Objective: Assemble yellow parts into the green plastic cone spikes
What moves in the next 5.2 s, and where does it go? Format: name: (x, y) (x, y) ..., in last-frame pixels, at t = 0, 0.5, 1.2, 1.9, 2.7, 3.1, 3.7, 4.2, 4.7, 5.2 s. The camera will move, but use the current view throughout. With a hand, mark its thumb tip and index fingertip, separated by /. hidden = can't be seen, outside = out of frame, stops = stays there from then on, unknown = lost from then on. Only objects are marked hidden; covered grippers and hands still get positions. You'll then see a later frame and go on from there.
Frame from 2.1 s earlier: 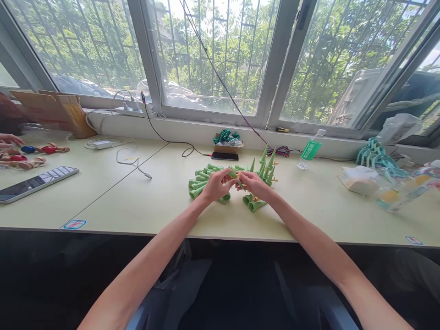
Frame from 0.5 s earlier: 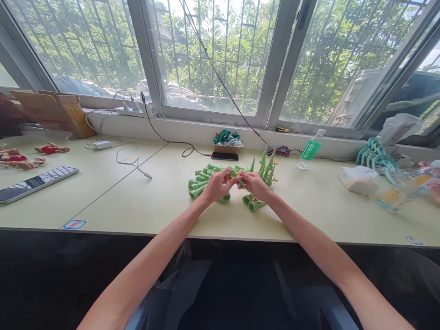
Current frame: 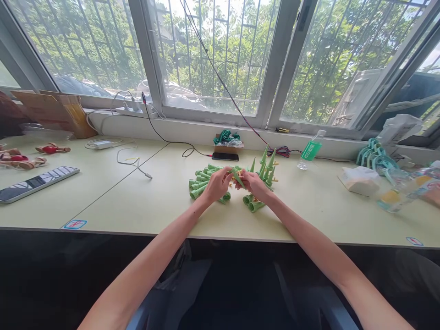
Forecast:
right hand: (242, 169)/(237, 179) (240, 172)/(240, 175) (237, 176)/(238, 180) (240, 174)/(243, 181) (235, 179)/(240, 184) (234, 180)/(239, 185) (240, 175)/(243, 181) (240, 176)/(243, 180) (240, 175)/(245, 181) (238, 180)/(245, 185)

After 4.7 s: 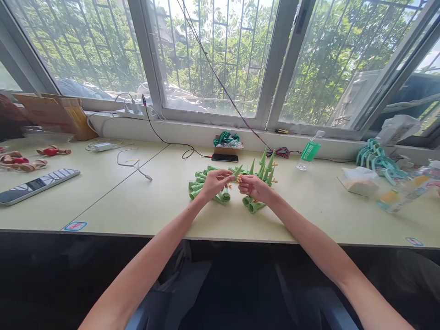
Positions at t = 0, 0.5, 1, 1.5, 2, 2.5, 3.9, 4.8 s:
green plastic cone spike: (236, 174) (235, 176) (232, 177) (231, 179) (229, 181) (232, 174) (232, 181) (233, 181)
left hand: (236, 178)/(234, 176) (234, 176)/(232, 181) (235, 175)/(229, 185) (234, 174)/(229, 174) (232, 176)/(232, 176) (233, 173)/(229, 178) (235, 174)/(227, 187) (234, 174)/(231, 171)
right hand: (240, 176)/(244, 182) (238, 181)/(245, 186) (235, 183)/(241, 189) (235, 182)/(239, 189) (234, 184)/(238, 189) (237, 177)/(239, 183) (237, 179)/(241, 186) (237, 176)/(238, 180)

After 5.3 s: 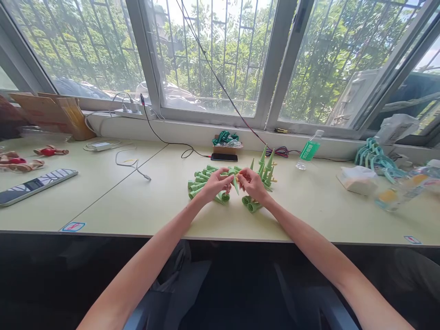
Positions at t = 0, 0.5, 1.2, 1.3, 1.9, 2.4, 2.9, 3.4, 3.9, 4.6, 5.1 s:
green plastic cone spike: (236, 182) (238, 184) (236, 181) (236, 181) (238, 178) (235, 175) (237, 179) (234, 177) (235, 172) (234, 175) (237, 182)
left hand: (236, 176)/(232, 173) (238, 179)/(234, 174) (237, 181)/(235, 176) (237, 182)/(235, 177) (232, 169)/(229, 173) (233, 169)/(233, 179) (236, 175)/(235, 172) (236, 182)/(234, 167) (232, 171)/(231, 178) (234, 171)/(229, 179) (238, 180)/(229, 174)

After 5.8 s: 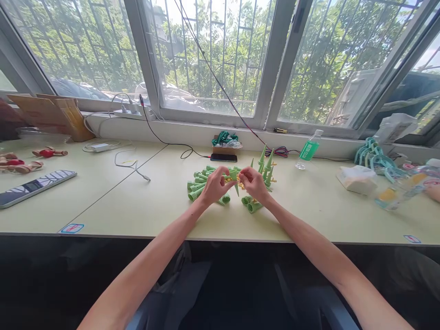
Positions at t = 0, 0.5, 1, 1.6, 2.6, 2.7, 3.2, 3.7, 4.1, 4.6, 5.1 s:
left hand: (237, 182)/(229, 177) (226, 165)/(232, 185) unknown

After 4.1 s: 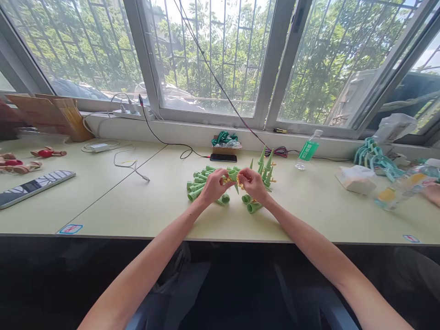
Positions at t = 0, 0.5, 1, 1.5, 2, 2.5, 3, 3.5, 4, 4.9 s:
green plastic cone spike: (235, 182) (235, 175) (233, 175) (235, 177) (235, 178) (233, 174) (236, 172) (234, 175) (235, 183) (233, 178)
left hand: (237, 181)/(231, 179) (236, 178)/(231, 180) (230, 168)/(236, 187) (233, 172)/(235, 188) (238, 180)/(232, 186) (238, 183)/(235, 178) (231, 171)/(230, 182) (234, 172)/(233, 189) (237, 179)/(232, 187) (237, 181)/(231, 178)

